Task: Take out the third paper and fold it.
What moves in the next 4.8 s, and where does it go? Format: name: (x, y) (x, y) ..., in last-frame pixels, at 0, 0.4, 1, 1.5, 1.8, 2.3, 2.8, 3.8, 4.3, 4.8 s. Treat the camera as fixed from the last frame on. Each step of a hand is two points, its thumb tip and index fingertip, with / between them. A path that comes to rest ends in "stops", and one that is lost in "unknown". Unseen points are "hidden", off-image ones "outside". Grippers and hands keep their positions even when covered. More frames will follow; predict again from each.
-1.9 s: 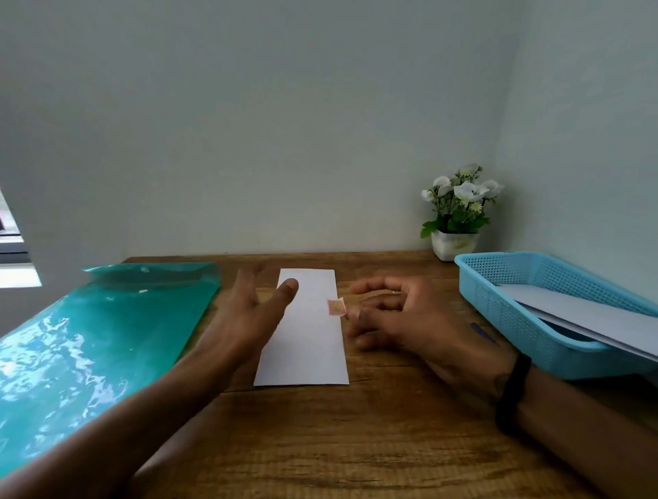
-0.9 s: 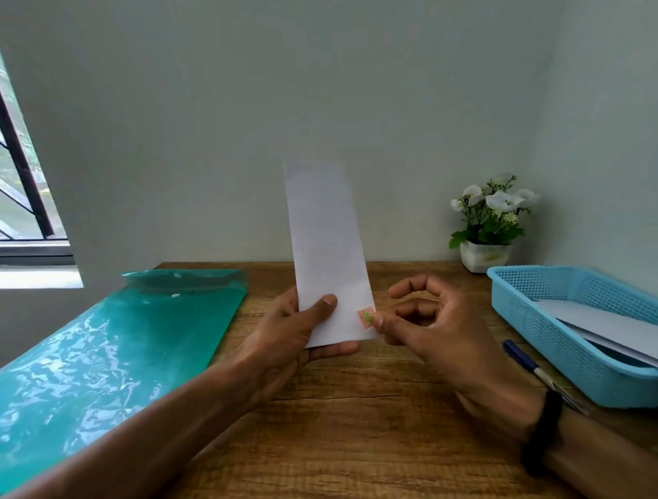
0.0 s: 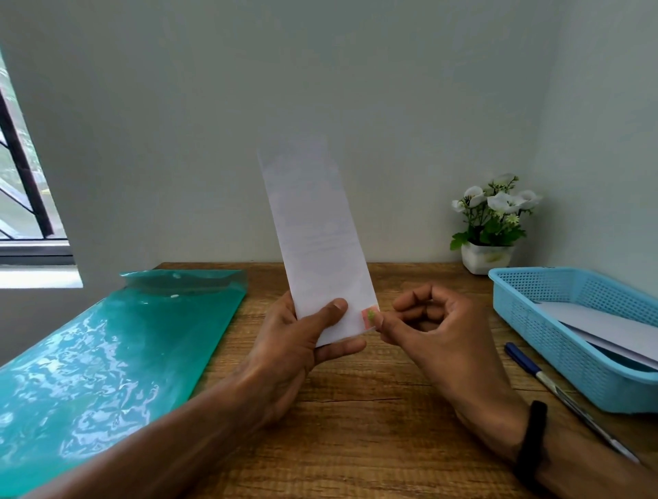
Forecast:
folded white paper: (317, 242) (315, 225) (307, 235) (307, 241) (313, 230) (309, 246) (321, 238) (317, 263) (373, 206) (527, 184)
small orange sticker: (371, 317) (372, 317) (374, 316) (371, 319) (374, 320) (365, 322) (373, 321) (370, 324) (315, 289) (397, 195)
left hand: (345, 303)/(330, 281) (351, 305)/(328, 292) (348, 309)/(330, 293) (350, 309)/(331, 293) (378, 327)/(347, 293) (359, 320)/(328, 292) (369, 325)/(341, 291) (295, 230)/(296, 226) (353, 202)/(339, 222) outside/(654, 182)
right hand: (374, 315)/(395, 303) (375, 314)/(395, 301) (374, 311)/(396, 299) (369, 315)/(390, 306) (370, 318)/(389, 308) (367, 319)/(386, 309) (384, 318)/(394, 291) (395, 275)/(397, 249) (410, 136)/(407, 122) outside

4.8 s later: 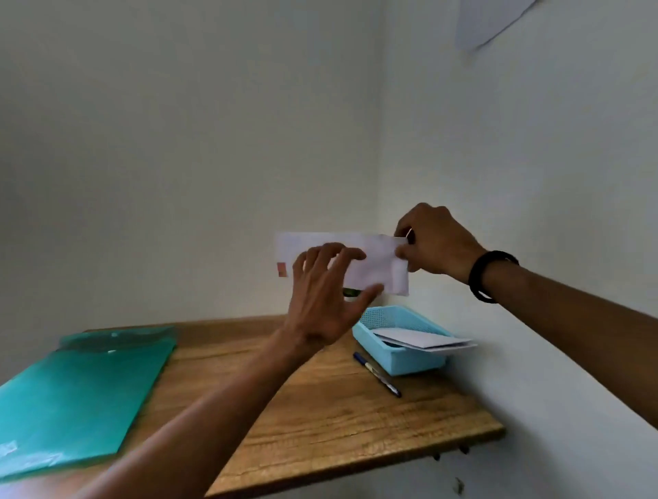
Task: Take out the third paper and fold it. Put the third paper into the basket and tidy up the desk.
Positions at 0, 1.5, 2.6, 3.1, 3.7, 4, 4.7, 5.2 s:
folded white paper: (344, 262) (416, 334) stops
small orange sticker: (282, 270) hidden (372, 329) hidden hidden hidden hidden hidden
small tape roll: hidden (323, 339) (319, 313) stops
pen with blue cap: (377, 374) (382, 377) (329, 316) (323, 310) (332, 319) stops
green plastic folder: (77, 396) (77, 396) (77, 396) (77, 396) (69, 417) (72, 424) (61, 417) (59, 402)
left hand: (383, 296)/(368, 265) (335, 344)/(326, 327) (313, 319)/(310, 316) (310, 320)/(301, 324) (99, 359)/(95, 368) (99, 359)/(88, 372) (116, 360)/(102, 371) (151, 335)/(141, 342)
right hand: (409, 252)/(405, 250) (384, 384)/(387, 368) (327, 327)/(329, 327) (321, 325)/(318, 319) (133, 346)/(132, 319) (122, 348)/(115, 351) (134, 356)/(146, 325) (262, 339)/(268, 331)

